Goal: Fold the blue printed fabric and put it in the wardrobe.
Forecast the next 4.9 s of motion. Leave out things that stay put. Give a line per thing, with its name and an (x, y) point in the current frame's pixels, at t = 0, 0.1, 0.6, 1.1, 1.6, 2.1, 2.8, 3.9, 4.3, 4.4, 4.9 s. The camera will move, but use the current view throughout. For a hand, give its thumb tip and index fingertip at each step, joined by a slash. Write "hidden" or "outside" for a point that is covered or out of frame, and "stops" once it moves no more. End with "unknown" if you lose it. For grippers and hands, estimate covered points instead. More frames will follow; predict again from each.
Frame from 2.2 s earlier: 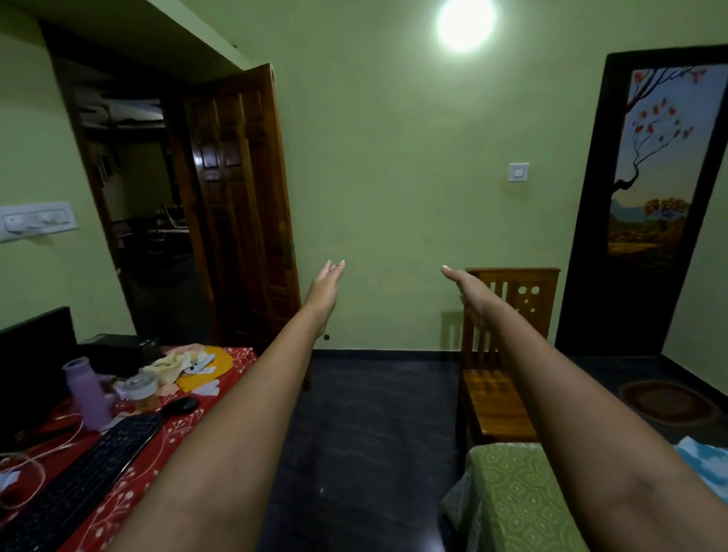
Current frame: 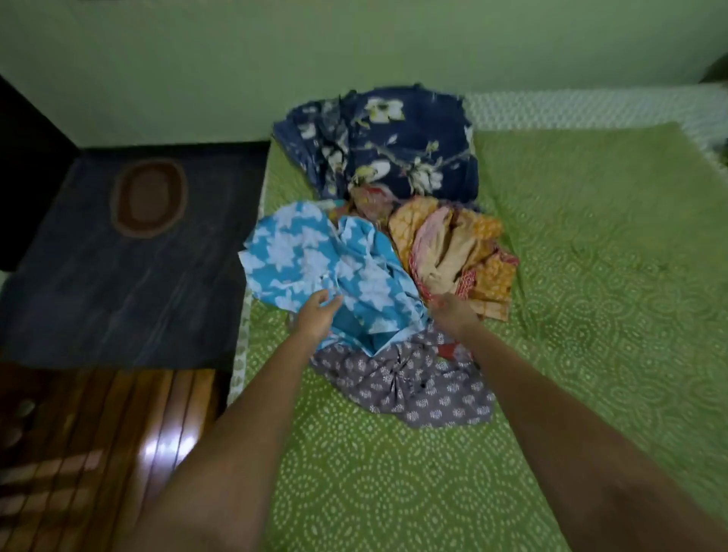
blue fabric with white flower print: (336, 275) (329, 273) (328, 268) (360, 313) (364, 311) (352, 336) (348, 342) outside outside outside outside
left hand: (341, 296)/(327, 291) (352, 324)/(341, 305) (332, 352)/(334, 352) (360, 311)/(336, 305) (330, 296)/(306, 283) (335, 367)/(332, 335) (304, 351)/(292, 340) unknown

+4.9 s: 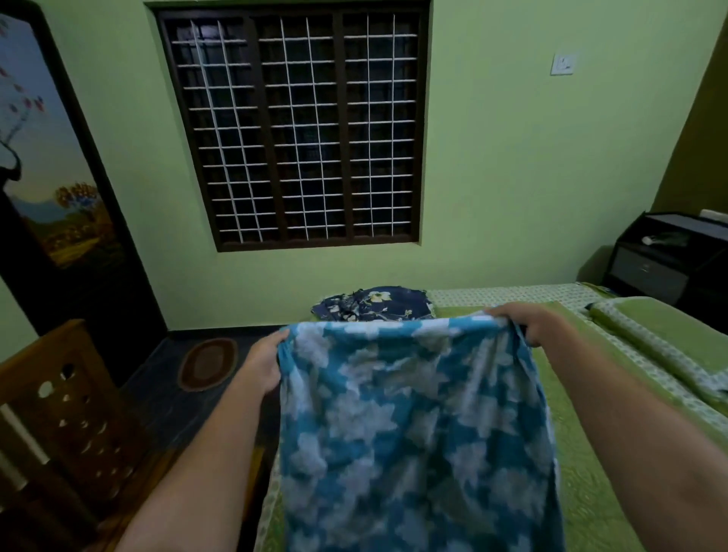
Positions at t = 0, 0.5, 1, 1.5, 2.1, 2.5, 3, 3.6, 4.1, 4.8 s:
blue fabric with white flower print: (415, 438) (389, 323) (392, 317) (390, 313) (390, 318) (399, 281) (409, 235) (440, 259) (397, 273) (552, 356)
left hand: (289, 324)/(301, 326) (285, 209)/(287, 226) (300, 259)/(295, 272) (301, 247)/(307, 241) (308, 257)/(298, 256) (308, 204)/(308, 207) (388, 138)/(391, 137) (418, 159)/(423, 158) (374, 185)/(376, 188) (504, 255)/(503, 257)
right hand: (476, 300)/(475, 310) (481, 208)/(477, 219) (469, 233)/(474, 238) (471, 232)/(473, 228) (473, 243)/(478, 241) (484, 193)/(484, 200) (440, 127)/(440, 131) (414, 166)/(422, 158) (451, 223)/(464, 234) (646, 274)/(653, 269)

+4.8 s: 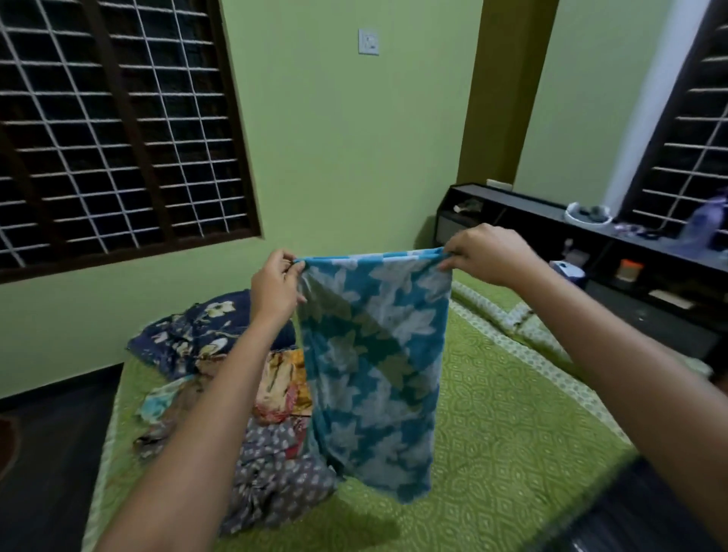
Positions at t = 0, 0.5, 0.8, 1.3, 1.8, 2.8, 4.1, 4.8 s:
blue fabric with white flower print: (373, 370) (452, 363) (438, 333) (428, 293) (417, 370) (430, 412) (432, 423) (423, 409)
left hand: (302, 264)/(301, 266) (404, 257)/(401, 254) (397, 242)/(393, 242) (408, 318)/(409, 312) (420, 437)/(422, 438) (412, 376)/(400, 366) (384, 373)/(388, 381) (328, 390)/(324, 384)
right hand: (439, 266)/(446, 257) (500, 249)/(501, 242) (468, 238)/(471, 236) (476, 306)/(475, 303) (480, 435)/(472, 429) (435, 366)/(435, 357) (435, 412)/(440, 418) (378, 415)/(372, 401)

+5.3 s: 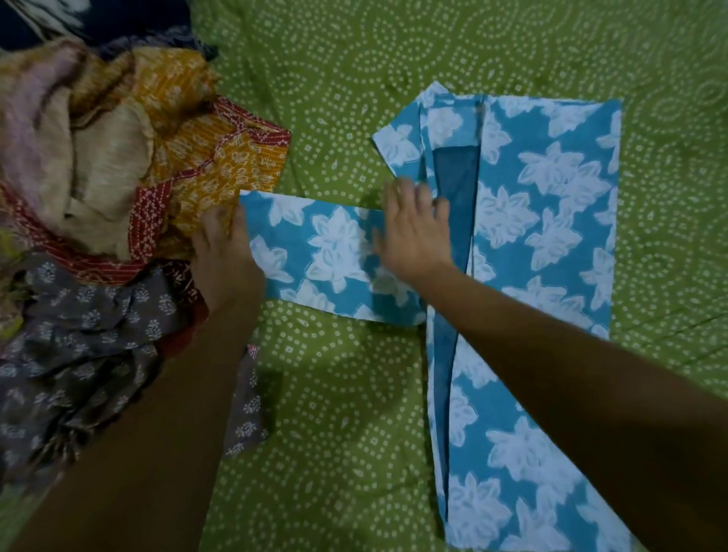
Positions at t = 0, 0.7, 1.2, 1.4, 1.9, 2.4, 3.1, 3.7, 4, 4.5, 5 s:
blue fabric with white flower print: (512, 296) (507, 302) (506, 309) (505, 307) (504, 310) (539, 343) (520, 316) (511, 283) (521, 244) (518, 305) (516, 290)
left hand: (242, 255)/(233, 210) (288, 189)/(284, 207) (254, 232)/(247, 233) (246, 237)/(241, 239) (276, 246)/(252, 248) (595, 331)/(591, 308) (481, 383)/(490, 329) (456, 376)/(433, 362) (475, 299)/(469, 306) (471, 360)/(457, 362) (417, 335)/(443, 305)
right hand: (385, 229)/(394, 182) (369, 260)/(357, 231) (403, 300)/(396, 254) (389, 313)/(382, 266) (361, 276)/(404, 239) (670, 266)/(571, 262) (604, 358)/(610, 331) (592, 387)/(577, 382) (586, 315)/(578, 338) (589, 379)/(596, 390) (613, 396)/(604, 342)

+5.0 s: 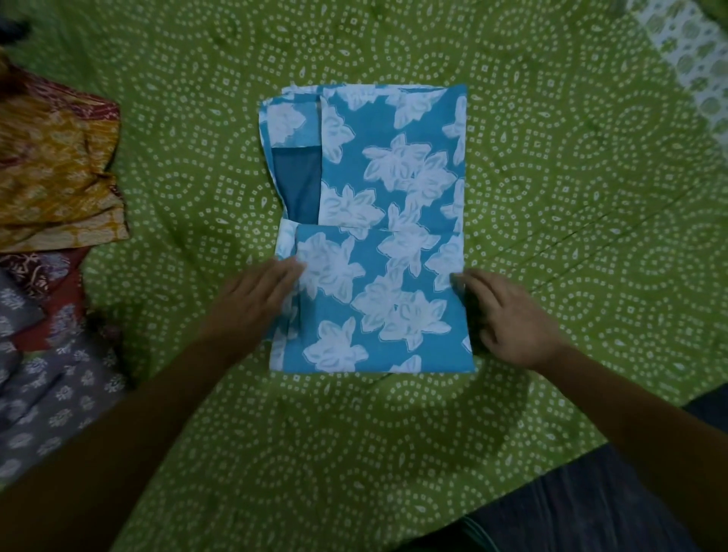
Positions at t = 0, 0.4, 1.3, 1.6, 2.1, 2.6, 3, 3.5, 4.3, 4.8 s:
blue fabric with white flower print: (370, 233) (371, 229) (364, 157) (366, 157) (370, 153) (463, 411) outside hidden hidden hidden
left hand: (274, 292)/(293, 258) (301, 264)/(343, 246) (363, 114)/(332, 76) (303, 130)/(253, 115) (327, 117)/(306, 132) (256, 391)/(261, 345) unknown
right hand: (477, 323)/(462, 271) (426, 279)/(403, 253) (379, 114)/(403, 72) (437, 121)/(483, 99) (435, 128)/(435, 144) outside/(649, 382) unknown

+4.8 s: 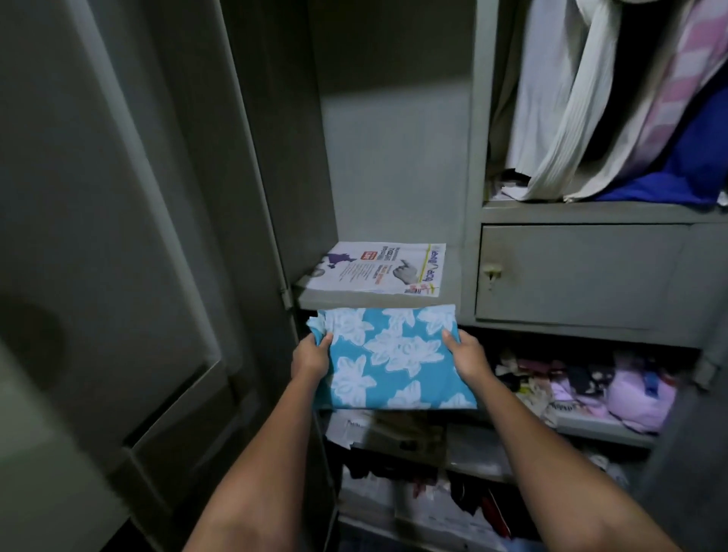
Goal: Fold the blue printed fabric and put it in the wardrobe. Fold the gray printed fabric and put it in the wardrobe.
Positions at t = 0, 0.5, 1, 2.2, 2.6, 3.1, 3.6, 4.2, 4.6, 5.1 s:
blue fabric with white flower print: (392, 357) (381, 283) (388, 272) (357, 275) (357, 275) hidden hidden hidden hidden hidden
left hand: (328, 332)/(324, 341) (336, 261)/(331, 269) (352, 261)/(340, 261) (376, 256)/(384, 258) (591, 360)/(607, 365) unknown
right hand: (442, 332)/(435, 337) (427, 256)/(432, 263) (429, 259)/(440, 264) (474, 285)/(518, 279) outside unknown

